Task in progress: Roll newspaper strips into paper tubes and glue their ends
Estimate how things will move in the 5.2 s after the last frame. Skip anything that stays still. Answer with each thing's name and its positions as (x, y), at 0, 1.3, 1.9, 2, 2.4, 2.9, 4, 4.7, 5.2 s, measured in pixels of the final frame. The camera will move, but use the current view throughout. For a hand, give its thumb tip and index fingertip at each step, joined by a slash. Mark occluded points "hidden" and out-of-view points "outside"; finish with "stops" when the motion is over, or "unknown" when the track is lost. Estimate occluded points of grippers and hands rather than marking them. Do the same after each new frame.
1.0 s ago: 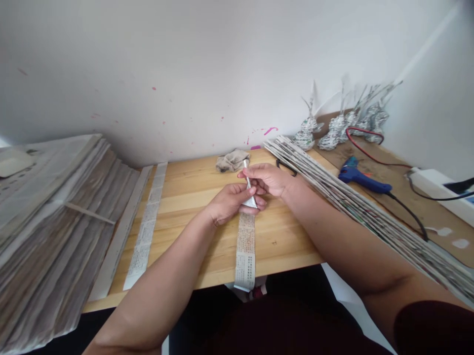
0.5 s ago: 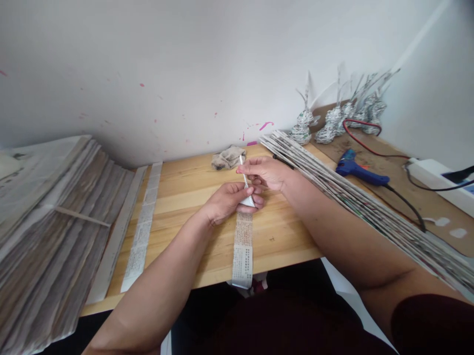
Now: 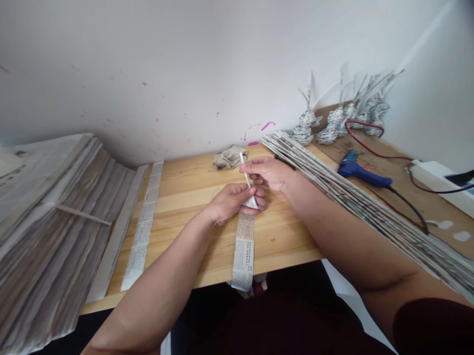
partly rolled newspaper strip: (247, 218) (247, 218) (249, 220) (249, 220) (249, 221) (233, 203) (235, 204) (246, 214) (245, 215)
left hand: (259, 189)/(265, 195) (261, 191)/(266, 198) (263, 195)/(267, 201) (263, 195)/(268, 200) (263, 193)/(267, 200) (229, 167)/(239, 168) (233, 173)/(243, 177) (260, 190)/(266, 196) (261, 190)/(268, 197)

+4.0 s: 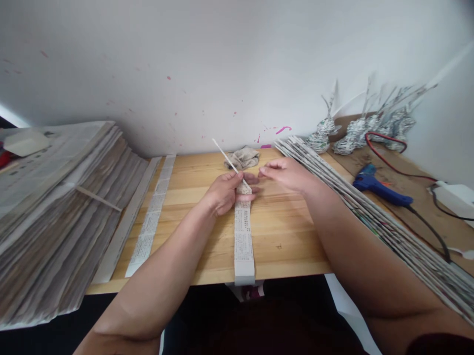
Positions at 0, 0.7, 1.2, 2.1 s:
partly rolled newspaper strip: (243, 205) (255, 217) stops
left hand: (244, 174)/(255, 179) (272, 194)/(277, 201) stops

